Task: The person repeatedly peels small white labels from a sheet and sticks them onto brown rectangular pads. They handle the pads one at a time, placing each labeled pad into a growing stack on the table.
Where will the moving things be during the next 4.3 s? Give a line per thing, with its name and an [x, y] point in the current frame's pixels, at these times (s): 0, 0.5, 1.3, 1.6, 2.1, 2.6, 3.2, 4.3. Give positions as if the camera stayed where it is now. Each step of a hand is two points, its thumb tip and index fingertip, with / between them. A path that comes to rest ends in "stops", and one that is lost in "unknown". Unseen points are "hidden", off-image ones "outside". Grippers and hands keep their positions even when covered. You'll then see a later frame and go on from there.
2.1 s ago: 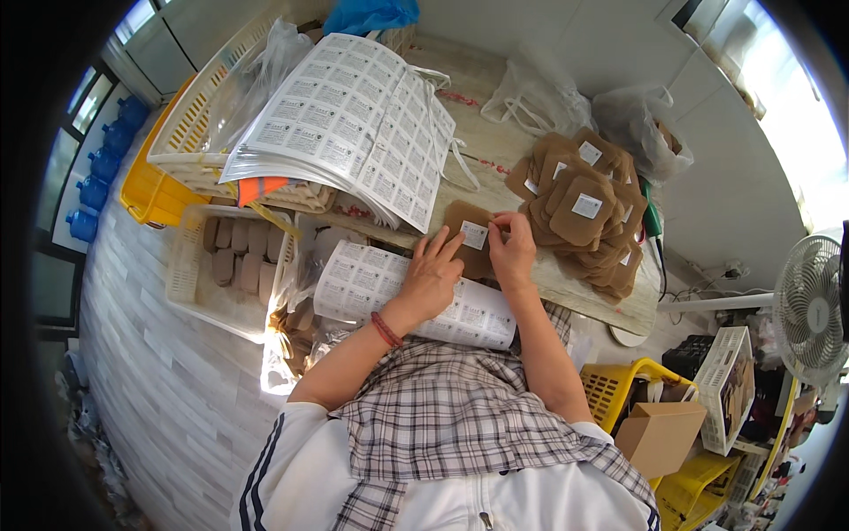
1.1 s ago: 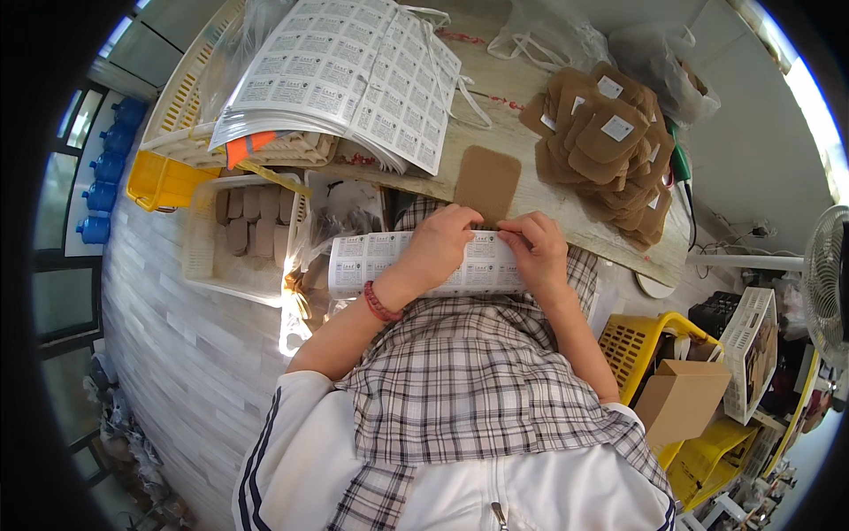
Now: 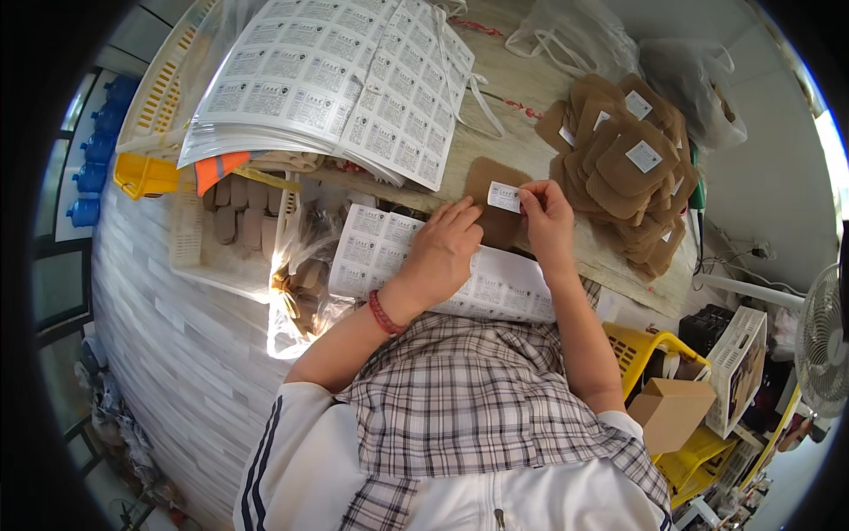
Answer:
sheet of white labels: [444, 269] [441, 268] [434, 266] [436, 266] [445, 270] [458, 271] [447, 294] [486, 276]
brown rectangular pad: [496, 202] [496, 202] [496, 202] [496, 202] [492, 197] [625, 158] [616, 155] [616, 155]
small white label: [504, 196] [499, 196] [496, 197] [496, 199] [497, 193] [631, 151] [621, 149] [621, 149]
left hand: [471, 243]/[469, 241] [470, 243]/[470, 241] [469, 247]/[471, 244] [469, 246]/[470, 244] [468, 243]/[467, 244] [476, 244]/[474, 241] [487, 276]/[489, 254] [329, 321]/[325, 318]
right hand: [524, 191]/[523, 195] [519, 192]/[522, 193] [511, 201]/[517, 193] [516, 200]/[522, 176] [516, 192]/[526, 185] [636, 159]/[668, 137] [492, 277]/[498, 245] [524, 278]/[527, 262]

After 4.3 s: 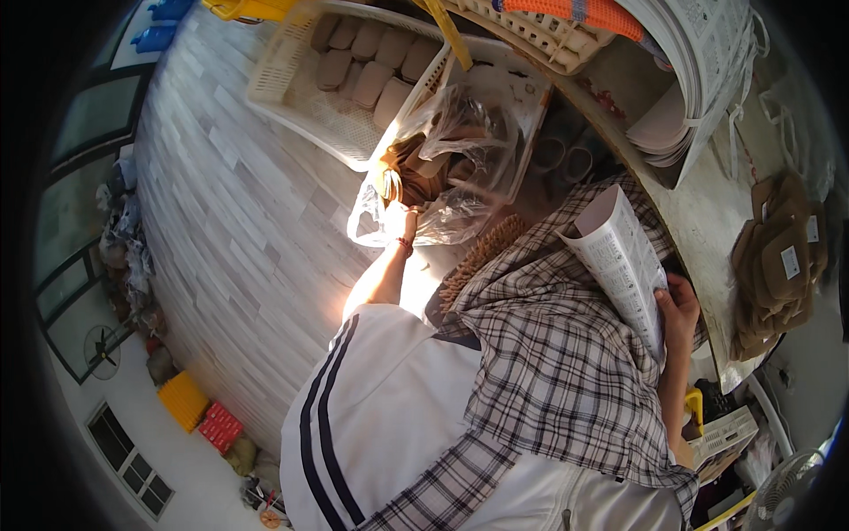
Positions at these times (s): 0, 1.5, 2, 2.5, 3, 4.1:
sheet of white labels: [624, 265] [612, 275] [608, 276] [626, 263] [643, 257] [688, 323]
stack of brown pads: hidden hidden hidden [435, 185] [457, 197] [713, 243]
left hand: [418, 214]/[415, 208] [471, 164]/[458, 160] [468, 164]/[462, 161] [420, 175]/[421, 172] [423, 231]/[420, 165] [724, 255]/[739, 205]
right hand: [656, 291]/[662, 276] [644, 298]/[650, 283] [642, 300]/[647, 285] [671, 289]/[672, 276] [687, 286]/[703, 269] [803, 303]/[800, 278]

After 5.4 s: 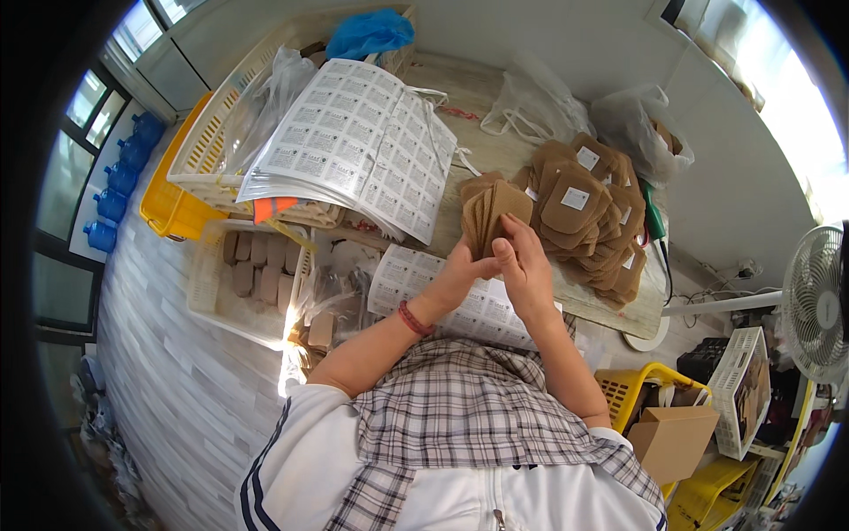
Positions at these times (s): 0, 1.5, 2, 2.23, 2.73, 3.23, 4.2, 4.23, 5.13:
sheet of white labels: [458, 303] [458, 303] [463, 315] [463, 312] [469, 310] [474, 278] [472, 261] [472, 260] [474, 272]
small white label: hidden hidden hidden hidden [471, 313] [509, 219] [502, 226] stops
left hand: [504, 254]/[500, 219] [450, 254]/[449, 234] [444, 300]/[445, 283] [445, 299]/[445, 286] [449, 291]/[448, 287] [480, 271]/[475, 268] [482, 272]/[478, 270] [483, 271]/[478, 270] [482, 268]/[480, 264]
right hand: [497, 238]/[509, 218] [522, 263]/[537, 248] [493, 309]/[501, 291] [488, 305]/[492, 292] [487, 318]/[490, 319] [523, 213]/[524, 214] [515, 220]/[519, 220] [515, 221]/[519, 220] [517, 216]/[521, 201]

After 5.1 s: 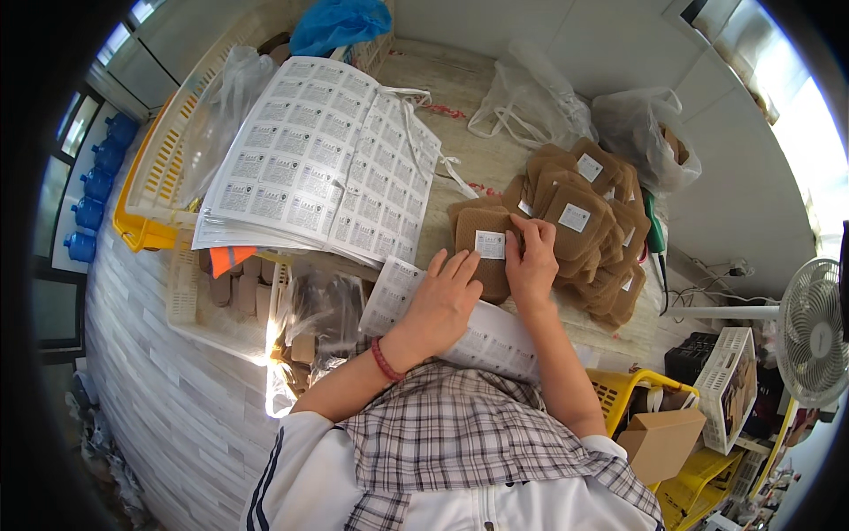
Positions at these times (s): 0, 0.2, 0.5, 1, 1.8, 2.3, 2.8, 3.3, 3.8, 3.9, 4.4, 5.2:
sheet of white labels: [464, 327] [462, 329] [466, 332] [469, 331] [466, 337] [460, 343] [471, 344] [480, 338] stops
brown rectangular pad: [484, 250] [485, 249] [488, 247] [485, 243] [587, 235] stops
small white label: [490, 244] [491, 243] [491, 237] [488, 234] [593, 229] stops
small white label: hidden hidden hidden hidden hidden hidden [466, 338] [492, 237] [490, 239] [489, 239] [487, 242] [505, 237]
left hand: [471, 298]/[468, 292] [471, 298]/[467, 293] [469, 297]/[466, 293] [467, 298]/[464, 294] [460, 302]/[458, 296] [448, 309]/[454, 298] [434, 305]/[432, 300] [460, 293]/[460, 293] stops
right hand: [509, 235]/[515, 218] [509, 232]/[512, 227] [530, 223]/[530, 214] [514, 224]/[517, 218] [556, 256]/[568, 236] [468, 315]/[474, 312] [486, 334]/[489, 338] [505, 226]/[509, 227] [503, 229]/[506, 229] [502, 229]/[506, 227] [501, 232]/[502, 223] [533, 224]/[540, 223]

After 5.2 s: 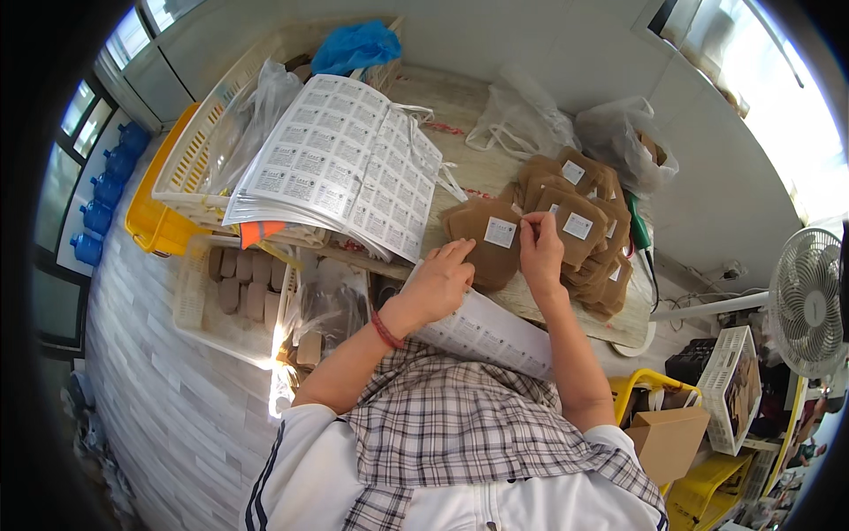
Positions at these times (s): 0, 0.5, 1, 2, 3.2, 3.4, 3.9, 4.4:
brown rectangular pad: [495, 239] [548, 230] [548, 230] [548, 230] [548, 230] [548, 230] hidden hidden
brown rectangular pad: hidden [481, 244] [481, 244] [481, 244] [481, 244] [487, 240] [544, 229] [544, 229]
small white label: [500, 232] [549, 226] [549, 226] [549, 226] [549, 226] [549, 226] hidden hidden
small white label: hidden hidden [458, 306] [484, 241] [482, 238] [492, 233] [546, 225] [546, 225]
left hand: [465, 284]/[464, 283] [451, 289]/[457, 281] [434, 298]/[434, 293] [470, 289]/[464, 284] [468, 289]/[462, 286] [467, 288]/[462, 287] [450, 287]/[453, 280] [436, 303]/[449, 282]
right hand: [526, 222]/[531, 221] [496, 285]/[500, 276] [469, 312]/[471, 311] [496, 231]/[500, 229] [499, 224]/[501, 222] [511, 222]/[514, 216] [503, 278]/[509, 265] [452, 305]/[456, 301]

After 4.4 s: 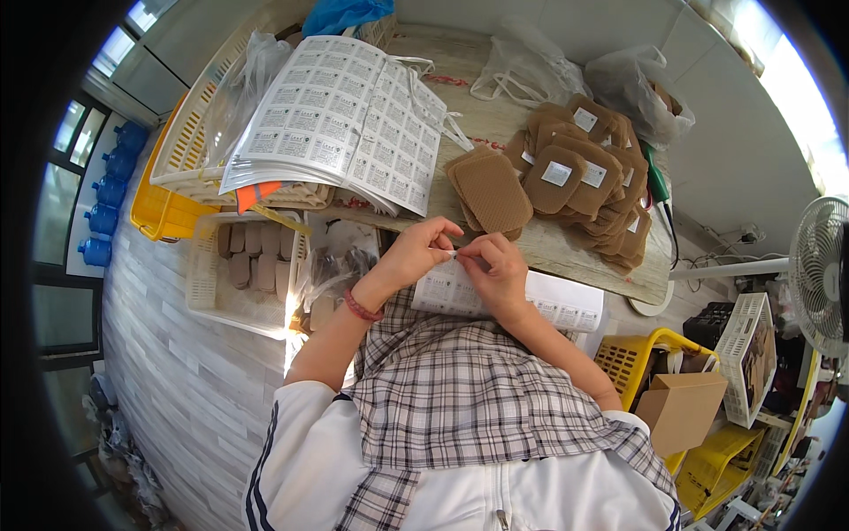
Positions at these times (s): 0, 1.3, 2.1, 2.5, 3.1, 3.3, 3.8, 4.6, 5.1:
sheet of white labels: [504, 292] [506, 286] [497, 275] [496, 273] [496, 281] [499, 279] [498, 284] [458, 289] [462, 300]
brown rectangular pad: [494, 194] [494, 194] [494, 194] [494, 194] [494, 194] [491, 195] [524, 184] [557, 177] [557, 177]
small white label: hidden [490, 246] [497, 193] [496, 191] [493, 193] [493, 191] [524, 177] [560, 171] [560, 171]
left hand: [447, 257]/[459, 235] [456, 254]/[454, 251] [472, 233]/[469, 230] [473, 232]/[470, 232] [470, 241]/[469, 240] [468, 241]/[466, 243] [470, 243]/[465, 245] [394, 259]/[395, 261] [454, 311]/[455, 280]
right hand: [463, 259]/[466, 254] [506, 233]/[510, 231] [507, 179]/[511, 178] [507, 180]/[511, 177] [510, 178]/[515, 162] [515, 169]/[516, 163] [553, 155]/[553, 155] [523, 304]/[532, 265] [512, 308]/[517, 283]

